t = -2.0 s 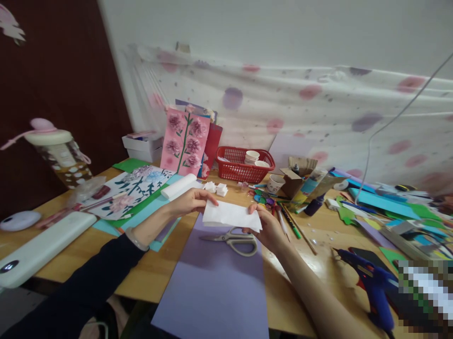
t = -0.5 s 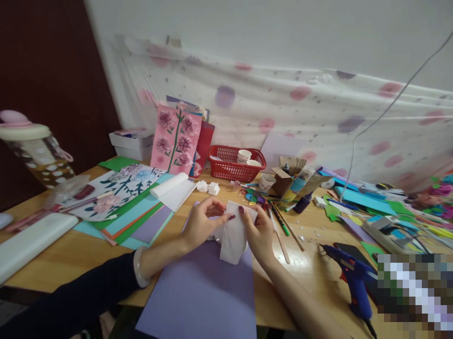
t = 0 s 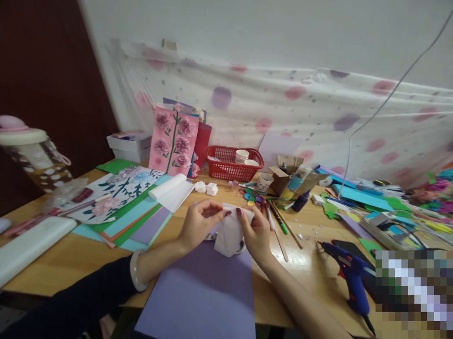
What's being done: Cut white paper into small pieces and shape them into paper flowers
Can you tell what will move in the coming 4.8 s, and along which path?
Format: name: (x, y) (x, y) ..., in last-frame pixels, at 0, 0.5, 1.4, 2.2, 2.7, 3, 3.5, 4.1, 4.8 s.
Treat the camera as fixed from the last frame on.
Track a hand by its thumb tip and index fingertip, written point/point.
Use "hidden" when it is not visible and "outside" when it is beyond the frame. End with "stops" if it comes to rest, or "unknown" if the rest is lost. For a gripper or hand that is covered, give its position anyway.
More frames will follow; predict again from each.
white tissue paper: (231, 232) (229, 229) (231, 222) (233, 210) (219, 195) (201, 179) (197, 178) (207, 189) (211, 189)
scissors with pale gray handles: (239, 247) (239, 247) (239, 247) (239, 247) (239, 247) (217, 238) (246, 199) (238, 211) (236, 212)
left hand: (227, 213)/(223, 211) (228, 210)/(217, 202) (231, 197)/(225, 192) (229, 211)/(226, 196) (218, 201)/(218, 188) (198, 185)/(196, 170) (194, 186)/(194, 173) (203, 196)/(203, 183) (212, 201)/(211, 187)
right hand: (239, 211)/(237, 215) (241, 210)/(238, 217) (246, 206)/(238, 203) (246, 204)/(241, 207) (230, 215)/(229, 213) (235, 245)/(225, 238) (247, 205)/(244, 210) (263, 198)/(236, 224) (261, 200)/(233, 224)

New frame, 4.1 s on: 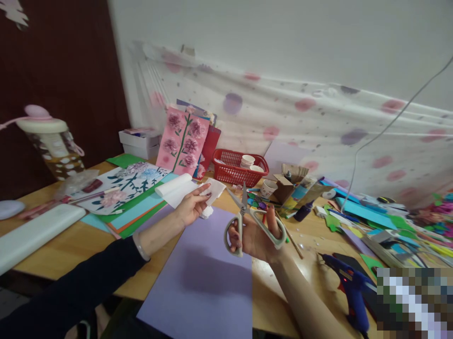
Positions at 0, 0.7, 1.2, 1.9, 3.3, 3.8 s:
white tissue paper: (213, 190) (218, 191) (216, 189) (214, 186) (224, 203) (225, 205)
left hand: (208, 197)/(210, 185) (219, 202)/(218, 189) (217, 202)/(219, 185) (215, 203)/(213, 167) (223, 220)/(225, 185) (224, 224)/(230, 192)
right hand: (270, 205)/(243, 227) (268, 205)/(239, 227) (262, 206)/(242, 227) (252, 214)/(238, 231) (260, 212)/(233, 226) (256, 209)/(236, 225)

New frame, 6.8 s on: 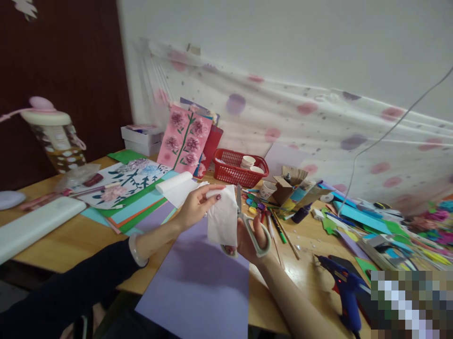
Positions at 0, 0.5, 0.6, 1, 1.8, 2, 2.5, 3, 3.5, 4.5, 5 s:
white tissue paper: (223, 216) (221, 215) (221, 215) (228, 219) (216, 200) (221, 215) (223, 226) (232, 217) (238, 213) (237, 216) (227, 220)
scissors with pale gray handles: (242, 218) (241, 219) (241, 219) (238, 225) (232, 234) (226, 241) stops
left hand: (220, 196)/(223, 186) (220, 192)/(219, 192) (219, 191)/(218, 196) (220, 195)/(220, 200) (208, 178)/(212, 181) (218, 192)/(219, 196) (227, 213)/(226, 209) (226, 215)/(224, 205) (232, 221)/(230, 216) (233, 218)/(233, 221) (223, 208)/(227, 204)

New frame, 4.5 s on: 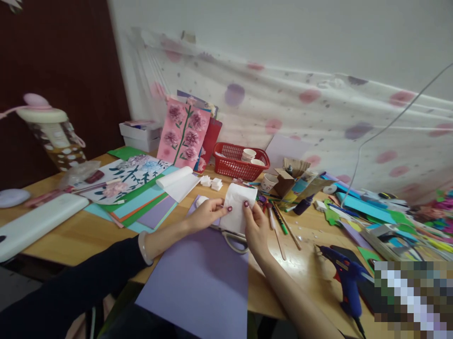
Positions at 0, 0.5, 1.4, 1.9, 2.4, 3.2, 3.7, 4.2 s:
white tissue paper: (237, 208) (227, 212) (233, 204) (230, 205) (230, 196) (208, 175) (209, 176) (216, 183)
scissors with pale gray handles: (226, 234) (226, 234) (226, 234) (226, 234) (226, 234) (228, 228) (250, 203) (239, 209)
left hand: (233, 210)/(233, 213) (223, 201)/(227, 197) (226, 207)/(227, 208) (226, 207)/(228, 206) (226, 201)/(227, 197) (204, 183)/(206, 179) (203, 185)/(207, 179) (210, 190)/(211, 185)
right hand: (245, 204)/(240, 200) (243, 214)/(230, 210) (247, 212)/(234, 203) (243, 213)/(232, 203) (228, 211)/(228, 213) (242, 237)/(243, 235) (264, 199)/(243, 215) (256, 200)/(232, 220)

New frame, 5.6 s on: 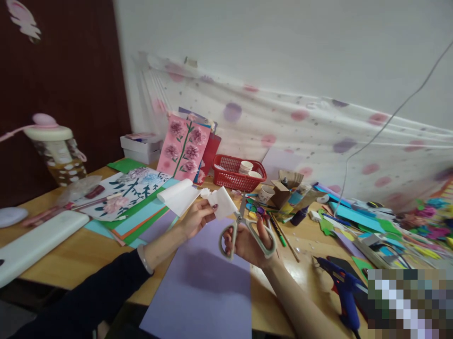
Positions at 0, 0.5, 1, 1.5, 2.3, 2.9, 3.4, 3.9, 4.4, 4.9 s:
white tissue paper: (222, 202) (221, 201) (220, 201) (222, 198) (227, 208) (229, 212) (220, 191) (220, 187) (227, 217) (228, 220)
scissors with pale gray handles: (241, 222) (242, 220) (239, 222) (240, 224) (241, 226) (242, 229) (241, 221) (227, 239) stops
left hand: (218, 207)/(219, 201) (217, 205)/(218, 198) (217, 203)/(217, 200) (219, 200)/(220, 196) (223, 209)/(225, 205) (225, 212)/(227, 210) (216, 192)/(217, 188) (216, 187)/(220, 184) (225, 214)/(230, 213) (223, 214)/(227, 214)
right hand: (258, 215)/(235, 232) (254, 216)/(234, 233) (247, 217)/(232, 232) unknown

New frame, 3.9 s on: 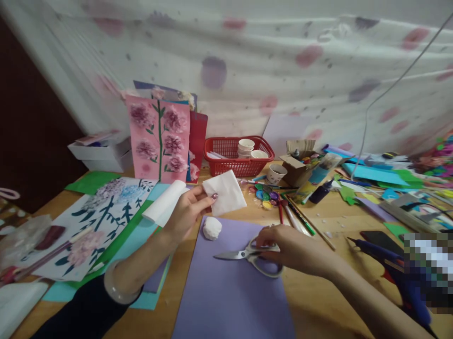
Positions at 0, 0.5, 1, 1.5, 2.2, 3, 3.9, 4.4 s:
white tissue paper: (225, 193) (243, 228) (246, 232) (242, 231) (242, 228) (210, 186) (220, 200) (226, 210)
scissors with pale gray handles: (248, 254) (251, 255) (251, 255) (251, 255) (251, 255) (249, 254) (272, 232) (267, 234)
left hand: (220, 196)/(223, 187) (239, 226)/(244, 222) (236, 226)/(242, 225) (231, 226)/(237, 227) (234, 225)/(230, 217) (207, 191)/(207, 182) (218, 206)/(221, 201) (223, 213)/(228, 208)
right hand: (262, 251)/(258, 253) (249, 235)/(238, 230) (254, 231)/(247, 226) (256, 233)/(251, 232) (258, 229)/(246, 238) (270, 258)/(258, 255) (297, 227)/(259, 243) (289, 228)/(268, 257)

